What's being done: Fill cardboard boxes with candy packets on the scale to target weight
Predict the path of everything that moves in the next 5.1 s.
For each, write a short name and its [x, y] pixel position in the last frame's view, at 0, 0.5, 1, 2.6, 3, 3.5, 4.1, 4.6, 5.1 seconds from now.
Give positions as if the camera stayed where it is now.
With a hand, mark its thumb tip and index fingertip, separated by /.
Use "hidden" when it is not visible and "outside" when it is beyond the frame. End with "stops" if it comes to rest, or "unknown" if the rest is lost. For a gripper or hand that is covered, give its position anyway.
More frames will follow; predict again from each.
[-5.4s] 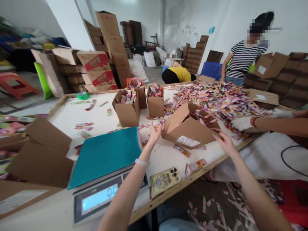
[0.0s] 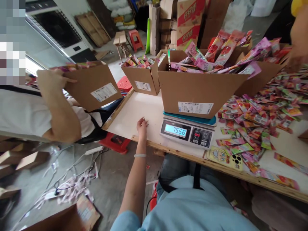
open cardboard box of candy: [200, 87] [200, 87] [200, 87] [200, 87] [198, 87] [134, 86] [131, 87] stops
open cardboard box of candy: [212, 69] [212, 69] [212, 69] [212, 69] [212, 69] [212, 69] [212, 69] [205, 67] [193, 79]
left hand: [145, 121]/[143, 117] [143, 121]/[142, 118] [144, 121]/[143, 118] [144, 120]/[143, 118] [160, 108]/[158, 104] [120, 99]/[125, 97] [118, 101]/[105, 100] [198, 60]/[199, 66] [175, 83]/[178, 88]

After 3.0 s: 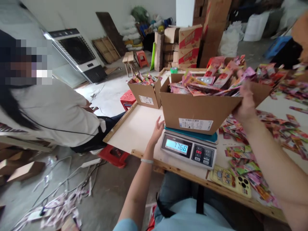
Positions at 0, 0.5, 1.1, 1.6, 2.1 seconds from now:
open cardboard box of candy: [200, 106] [140, 101] [137, 102] stops
open cardboard box of candy: hidden [210, 89] [210, 89] [210, 83] [202, 94]
left hand: [163, 123]/[162, 118] [126, 112]/[131, 110] [124, 115]/[112, 113] [200, 79]/[201, 84] [179, 100]/[181, 104]
right hand: [247, 87]/[237, 77] [145, 91]/[152, 84] [206, 82]/[218, 76] [221, 64]/[223, 73] [231, 72]/[228, 84]

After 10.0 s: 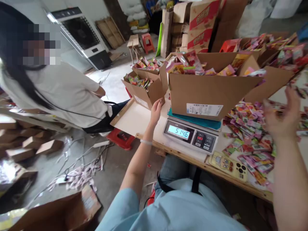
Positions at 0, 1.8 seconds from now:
left hand: [161, 101]/[162, 99] [156, 116]/[154, 111]
right hand: [258, 106]/[283, 86] [241, 108]/[255, 102]

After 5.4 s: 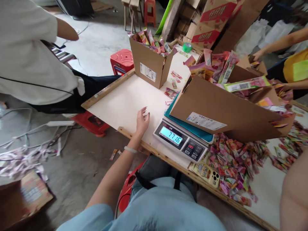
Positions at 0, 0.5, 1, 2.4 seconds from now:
left hand: [148, 114]/[147, 108] [150, 116]/[148, 108] [148, 108]/[146, 106] [133, 107]/[121, 100]

